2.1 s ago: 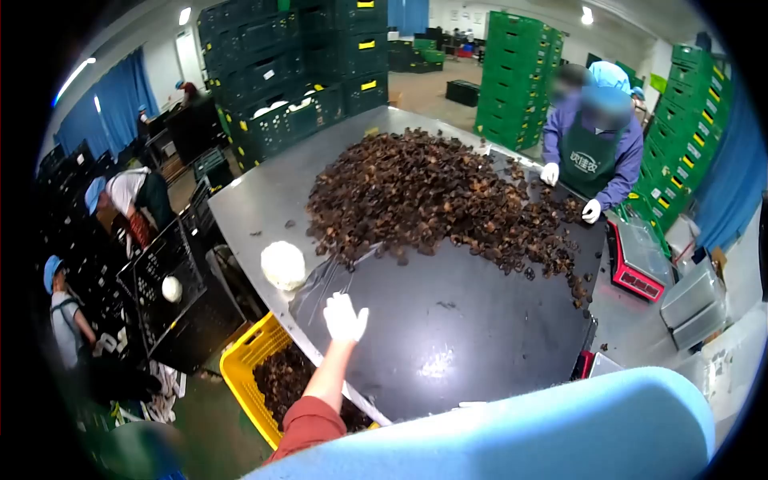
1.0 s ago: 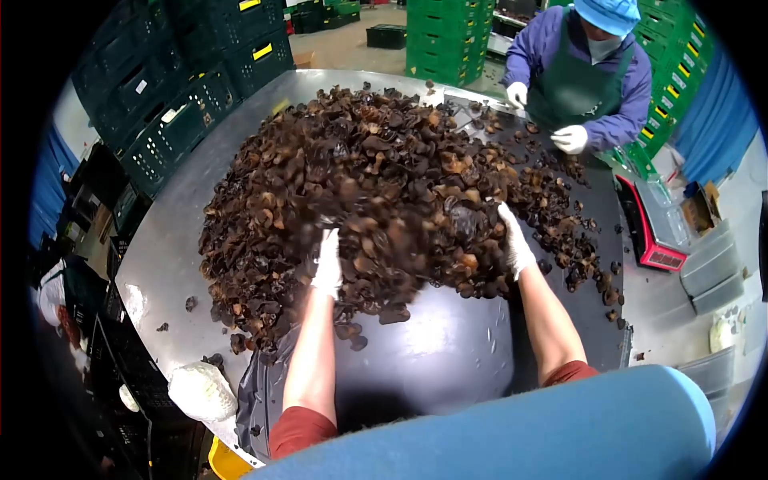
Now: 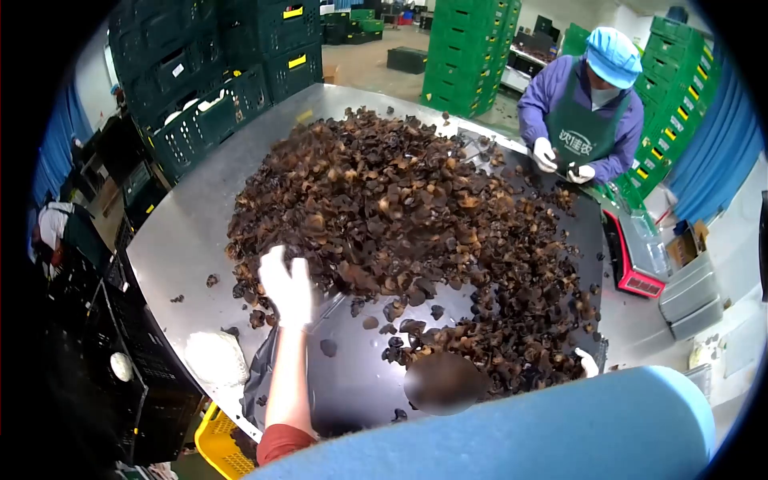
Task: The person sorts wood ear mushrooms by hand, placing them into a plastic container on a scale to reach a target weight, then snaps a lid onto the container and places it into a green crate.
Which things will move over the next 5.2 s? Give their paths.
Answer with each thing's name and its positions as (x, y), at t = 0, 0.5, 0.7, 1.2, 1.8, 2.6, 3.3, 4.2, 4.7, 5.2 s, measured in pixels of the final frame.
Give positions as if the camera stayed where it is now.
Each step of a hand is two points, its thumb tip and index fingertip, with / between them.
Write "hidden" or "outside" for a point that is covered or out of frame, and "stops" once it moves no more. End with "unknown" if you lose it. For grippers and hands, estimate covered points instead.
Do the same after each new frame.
pile of wood ear mushrooms: (402, 228) (426, 238) (430, 242) (433, 236) (455, 260) (490, 285) (484, 333) stops
left hand: (298, 263)/(286, 254) (306, 205)/(310, 200) (367, 202)/(367, 193) (495, 334)/(503, 302) (343, 228)/(333, 218) (503, 328)/(504, 302) outside outside outside outside
right hand: (587, 348)/(580, 340) (587, 357)/(580, 350) (587, 357)/(580, 350) (585, 357)/(579, 350) (586, 357)/(578, 350) (568, 362)/(567, 352) outside/(499, 476) (542, 450)/(545, 441) (498, 453)/(500, 448) (498, 450)/(500, 447)

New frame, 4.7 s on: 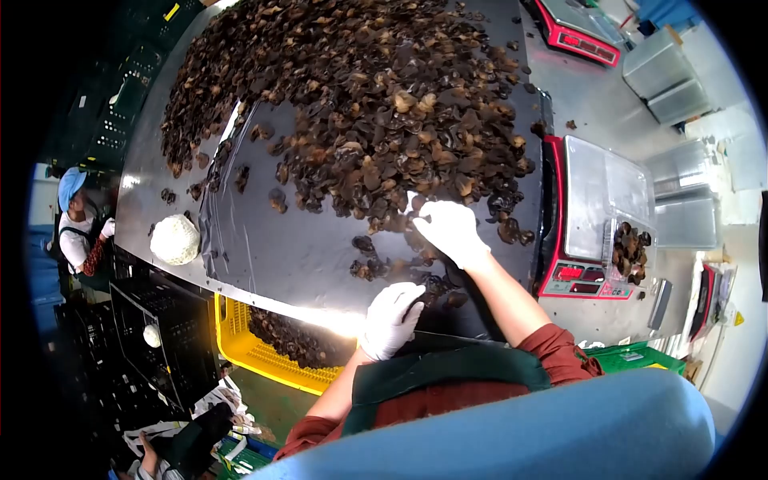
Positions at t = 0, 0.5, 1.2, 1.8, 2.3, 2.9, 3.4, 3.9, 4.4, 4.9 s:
left hand: (421, 304)/(424, 293) (398, 289)/(399, 283) (313, 251)/(305, 248) (315, 285)/(302, 273) (368, 241)/(358, 227) (259, 299)/(245, 285) (397, 276)/(397, 266) (395, 275)/(394, 272) (416, 235)/(416, 223) (352, 267)/(351, 256)
right hand: (423, 222)/(429, 218) (424, 219)/(430, 217) (419, 229)/(419, 224) (407, 271)/(404, 254) (396, 279)/(389, 259) (470, 265)/(470, 245) (466, 304)/(463, 284) (421, 298)/(414, 270) (457, 260)/(456, 242) (438, 222)/(446, 216)

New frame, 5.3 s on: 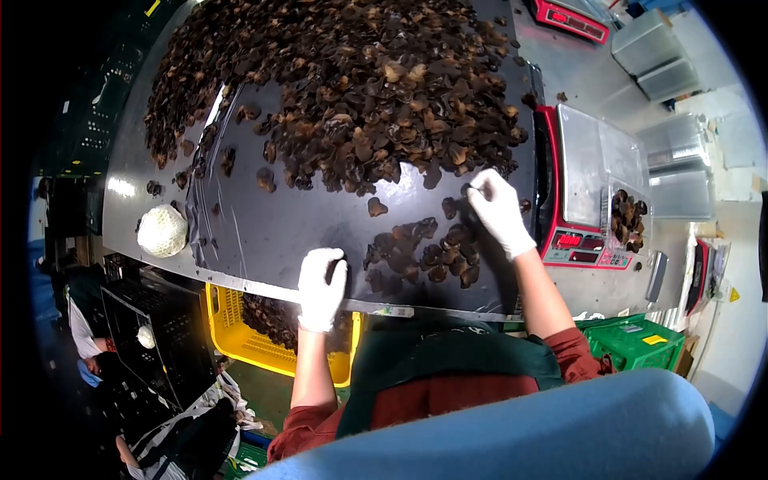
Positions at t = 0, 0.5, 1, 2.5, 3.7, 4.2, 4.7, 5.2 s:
clear plastic clamshell container: (625, 204) (625, 204) (625, 204) (626, 199) (613, 189) stops
handful of wood ear mushrooms: (422, 253) (420, 251) (426, 251) (503, 193) (614, 206) stops
left hand: (342, 265)/(340, 256) (425, 317)/(428, 306) (393, 243)/(380, 211) (516, 157)/(527, 165) (621, 188)/(629, 167) (541, 179)/(546, 160) (605, 235)/(613, 220) (602, 234)/(605, 227)
right hand: (470, 194)/(472, 191) (431, 288)/(423, 276) (454, 283)/(467, 226) (654, 219)/(655, 208) (583, 279)/(574, 282) (579, 248)/(577, 236) (618, 219)/(632, 190) (614, 207)/(620, 205)

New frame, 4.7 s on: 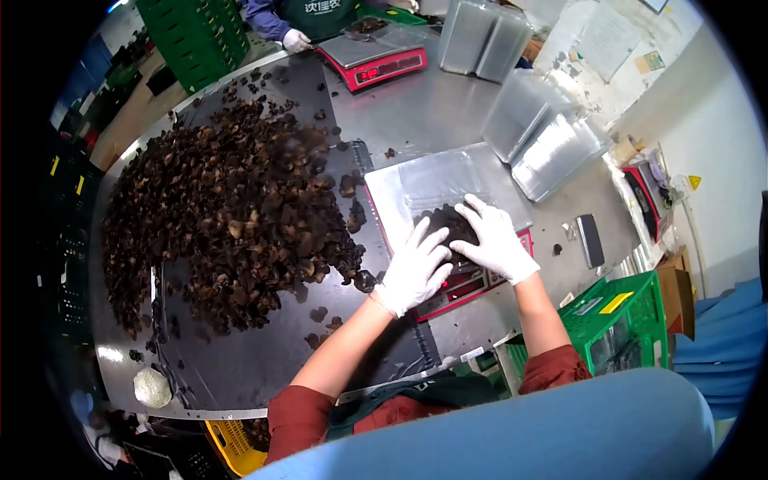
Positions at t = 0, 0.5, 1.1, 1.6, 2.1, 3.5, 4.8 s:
left hand: (447, 268)/(449, 250) (437, 272)/(437, 264) (353, 337)/(360, 317) (271, 405)/(261, 404) (371, 368)/(370, 352) (431, 270)/(434, 252) (423, 241)/(424, 222)
right hand: (457, 243)/(462, 206) (444, 238)/(448, 232) (373, 345)/(371, 338) (371, 340)/(368, 332) (399, 280)/(393, 268) (502, 261)/(501, 248) (515, 245)/(513, 235)

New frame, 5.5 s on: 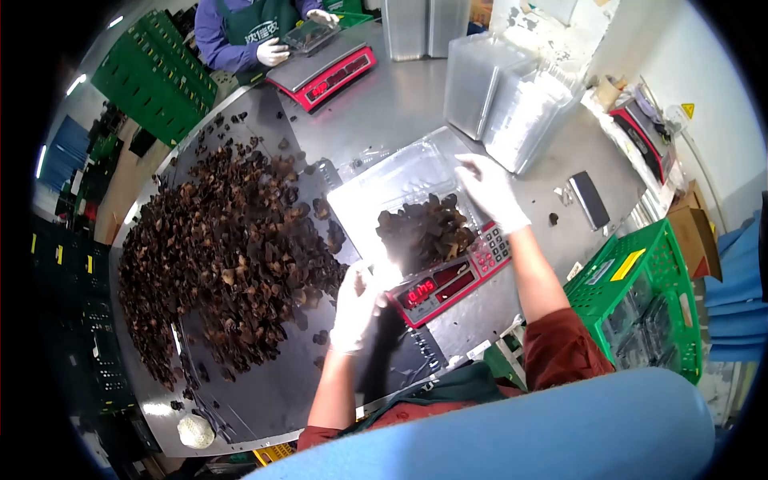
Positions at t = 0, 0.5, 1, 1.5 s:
clear plastic clamshell container: (419, 216) (420, 241) (418, 285) (428, 367)
handful of wood ear mushrooms: (421, 233) (416, 239) (418, 286) (427, 370)
left hand: (379, 277)/(373, 261) (376, 282)/(381, 278) (385, 329)/(374, 318) (388, 348)/(383, 328)
right hand: (461, 174)/(462, 160) (472, 249)/(472, 223) (473, 306)/(474, 294) (479, 329)/(484, 331)

